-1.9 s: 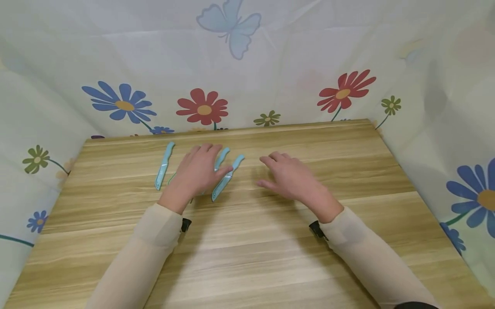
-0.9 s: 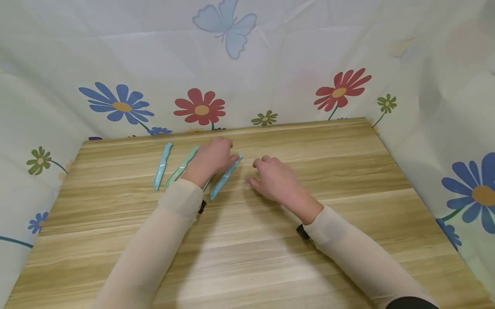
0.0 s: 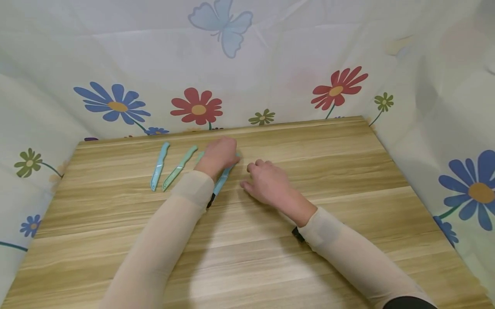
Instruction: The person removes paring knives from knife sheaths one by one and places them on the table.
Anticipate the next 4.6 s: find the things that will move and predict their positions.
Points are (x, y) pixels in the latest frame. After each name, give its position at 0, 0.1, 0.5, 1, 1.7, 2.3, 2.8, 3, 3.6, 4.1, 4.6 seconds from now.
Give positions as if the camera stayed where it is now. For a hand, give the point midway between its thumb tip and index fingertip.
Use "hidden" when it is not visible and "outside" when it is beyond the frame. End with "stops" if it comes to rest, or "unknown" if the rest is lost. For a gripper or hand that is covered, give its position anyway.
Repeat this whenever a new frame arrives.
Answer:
light blue paring knife: (225, 174) (225, 175) (229, 176) (235, 175) (238, 174) (240, 170) (240, 161) (241, 160) stops
light blue knife sheath: (218, 188) (219, 189) (227, 193) (237, 187) (241, 186) (245, 181) (249, 173) (252, 171) (259, 162) (258, 159) (258, 157)
left hand: (231, 156) (231, 156) (227, 156) (224, 157) (225, 158) (225, 154) (224, 144) (223, 142) (222, 143) (217, 149) (213, 154)
right hand: (241, 177) (240, 177) (239, 182) (236, 194) (242, 192) (245, 189) (249, 180) (251, 176) (258, 166) (256, 162) (256, 160)

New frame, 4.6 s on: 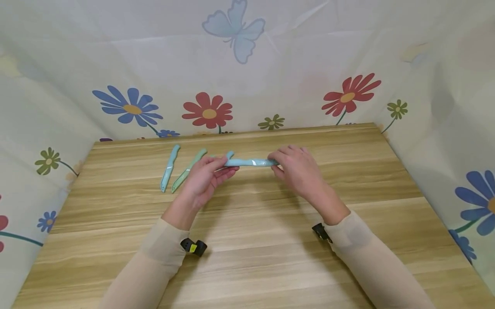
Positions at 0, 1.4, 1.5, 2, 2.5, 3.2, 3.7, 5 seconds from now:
left hand: (222, 158) (221, 156) (223, 155) (239, 163) (240, 164) (238, 164) (240, 166) (240, 169)
right hand: (265, 164) (266, 163) (266, 163) (265, 163) (266, 162) (263, 162) (255, 165) (256, 170)

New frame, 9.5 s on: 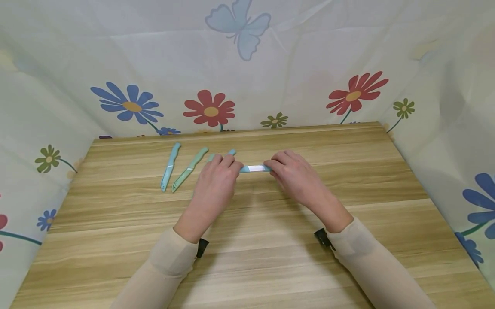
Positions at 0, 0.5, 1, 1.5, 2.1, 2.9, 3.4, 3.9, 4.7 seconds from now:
light blue paring knife: (247, 169) (247, 169) (246, 168) (246, 168) (245, 168) (244, 169) (243, 168) (241, 166) (255, 157)
light blue knife sheath: (268, 168) (268, 168) (268, 168) (269, 167) (270, 167) (271, 166) (273, 166) (276, 162) (295, 155)
right hand: (262, 169) (262, 168) (263, 168) (263, 168) (264, 167) (265, 167) (267, 166) (272, 162) (291, 156)

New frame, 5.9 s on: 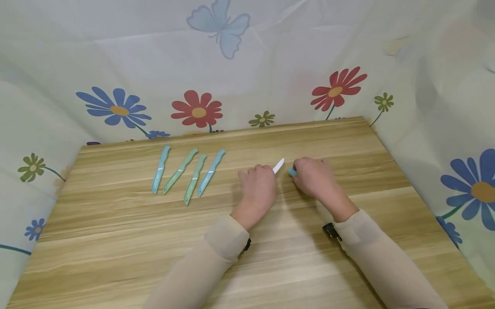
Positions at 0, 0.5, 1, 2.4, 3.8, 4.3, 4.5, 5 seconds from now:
light blue paring knife: (275, 170) (278, 170) (281, 170) (282, 172) (281, 179) stops
light blue knife sheath: (292, 173) (292, 174) (293, 175) (289, 178) (292, 190) hidden hidden hidden
left hand: (262, 178) (266, 179) (270, 182) (276, 188) (270, 179) (258, 176) (252, 175) (236, 167)
right hand: (288, 176) (289, 179) (291, 179) (285, 182) (281, 171) (273, 170) (269, 171) (259, 171)

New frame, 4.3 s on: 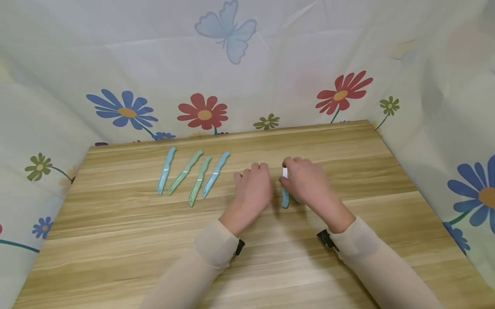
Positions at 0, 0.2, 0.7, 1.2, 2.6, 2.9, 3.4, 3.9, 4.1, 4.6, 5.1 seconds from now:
light blue paring knife in sheath: (216, 173) (216, 173) (216, 173) (216, 173) (215, 176) (217, 177) (224, 178) (230, 180) (230, 181) (230, 180) (232, 175)
left hand: (262, 178) (256, 177) (241, 169) (223, 161) (220, 154) stops
right hand: (277, 173) (273, 173) (264, 173) (254, 174) (235, 184) (235, 184) (234, 188) (232, 194) (232, 195) (234, 196) (238, 190)

